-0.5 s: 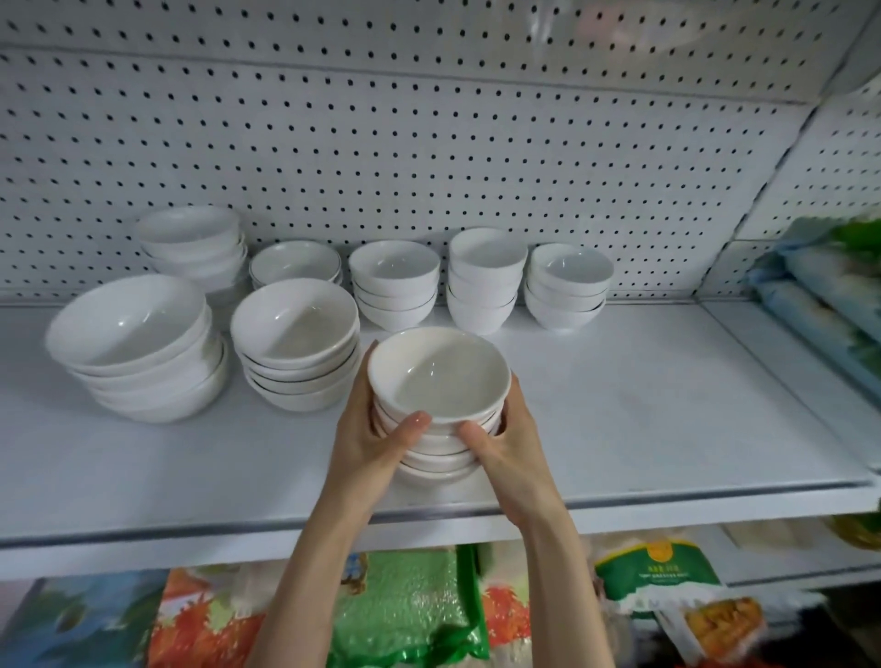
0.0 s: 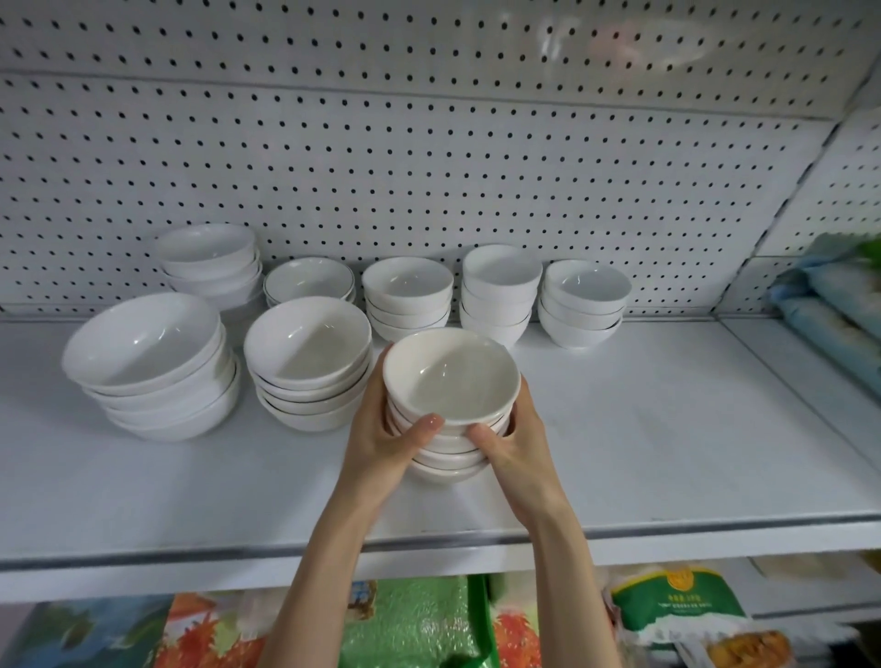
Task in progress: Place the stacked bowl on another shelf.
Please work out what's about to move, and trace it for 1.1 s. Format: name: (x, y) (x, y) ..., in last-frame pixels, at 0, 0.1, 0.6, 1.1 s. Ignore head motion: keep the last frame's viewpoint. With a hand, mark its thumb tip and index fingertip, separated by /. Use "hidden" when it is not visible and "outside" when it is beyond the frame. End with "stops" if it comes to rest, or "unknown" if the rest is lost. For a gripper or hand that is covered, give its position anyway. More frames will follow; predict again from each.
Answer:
stack of cream-white bowls: (450, 402) (450, 394) (445, 355) (443, 351)
left hand: (445, 414)/(408, 357) (445, 405)/(408, 351) (445, 358)/(410, 312) (434, 356)/(394, 314)
right hand: (460, 426)/(486, 364) (460, 417)/(483, 356) (456, 372)/(473, 321) (457, 375)/(480, 326)

